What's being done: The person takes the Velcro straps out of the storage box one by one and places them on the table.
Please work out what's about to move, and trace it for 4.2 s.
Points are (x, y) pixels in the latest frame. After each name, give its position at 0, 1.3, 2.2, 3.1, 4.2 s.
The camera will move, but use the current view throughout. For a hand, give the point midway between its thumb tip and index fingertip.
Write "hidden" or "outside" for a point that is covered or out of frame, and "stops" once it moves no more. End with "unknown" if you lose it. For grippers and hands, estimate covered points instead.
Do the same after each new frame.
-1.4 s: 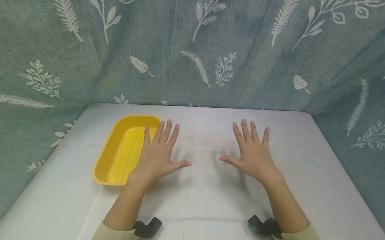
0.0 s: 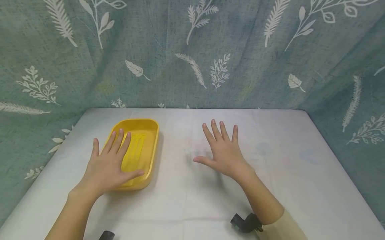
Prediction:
yellow plastic storage box: (128, 154) (128, 154) (128, 154) (132, 151) (138, 150)
yellow Velcro strap: (120, 159) (120, 159) (120, 160) (124, 157) (130, 156)
yellow Velcro strap: (126, 159) (126, 159) (125, 160) (130, 157) (136, 156)
left hand: (131, 152) (100, 163) (98, 161) (102, 160) (109, 159)
right hand: (192, 142) (156, 150) (142, 155) (145, 158) (151, 155)

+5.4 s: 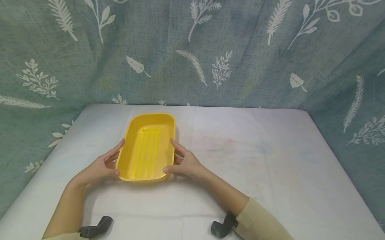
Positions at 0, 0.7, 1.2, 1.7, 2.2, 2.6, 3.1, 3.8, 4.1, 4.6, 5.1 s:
yellow plastic storage box: (147, 147) (155, 148) (160, 148) (163, 148) (171, 149) (176, 150) (183, 149) (189, 150) (192, 151) (200, 152) (204, 153)
yellow Velcro strap: (140, 153) (145, 154) (149, 154) (153, 154) (159, 154) (164, 155) (169, 155) (175, 156) (178, 156) (185, 157) (189, 158)
yellow Velcro strap: (145, 153) (150, 154) (155, 154) (158, 154) (164, 154) (169, 155) (174, 155) (181, 156) (183, 156) (190, 157) (194, 158)
left hand: (119, 155) (126, 156) (130, 156) (135, 156) (141, 156) (147, 157) (154, 156) (160, 157) (163, 157) (170, 158) (174, 159)
right hand: (161, 153) (167, 154) (172, 155) (176, 156) (184, 157) (189, 157) (196, 158) (202, 160) (206, 160) (214, 162) (218, 163)

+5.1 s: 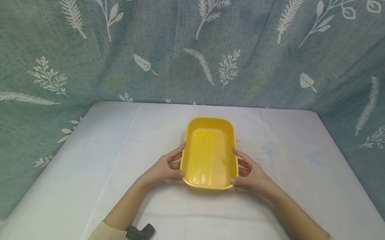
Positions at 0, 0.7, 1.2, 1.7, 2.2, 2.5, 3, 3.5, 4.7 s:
right hand: (223, 164) (224, 163) (224, 164) (232, 155) (229, 146) (226, 137) (212, 126) (201, 119) (190, 135)

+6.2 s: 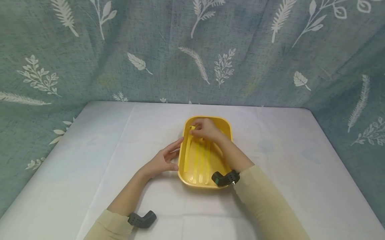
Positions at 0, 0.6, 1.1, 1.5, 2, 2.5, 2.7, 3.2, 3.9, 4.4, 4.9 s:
yellow Velcro strap: (188, 152) (190, 143) (196, 137) (195, 134) (203, 130) (218, 127) (224, 126) (245, 136) (251, 154) (245, 158) (243, 158)
right hand: (183, 129) (182, 120) (185, 115) (188, 113) (197, 109) (212, 106) (218, 105) (235, 116) (239, 135) (235, 139) (232, 141)

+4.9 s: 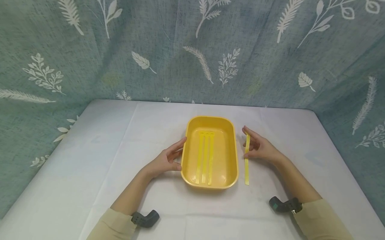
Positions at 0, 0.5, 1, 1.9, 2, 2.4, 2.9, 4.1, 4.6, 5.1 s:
right hand: (235, 141) (234, 142) (234, 142) (234, 138) (235, 137) (233, 133) (225, 126) (195, 129) (195, 135) (191, 136)

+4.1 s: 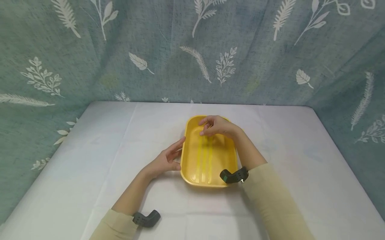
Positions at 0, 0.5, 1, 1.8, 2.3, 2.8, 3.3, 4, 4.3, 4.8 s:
yellow Velcro strap: (199, 156) (199, 156) (196, 156) (194, 156) (192, 154) (190, 148) (192, 142) (196, 139) (198, 137) (205, 135)
right hand: (193, 129) (194, 135) (190, 136) (188, 138) (186, 137) (183, 129) (185, 119) (184, 121) (186, 118) (193, 116)

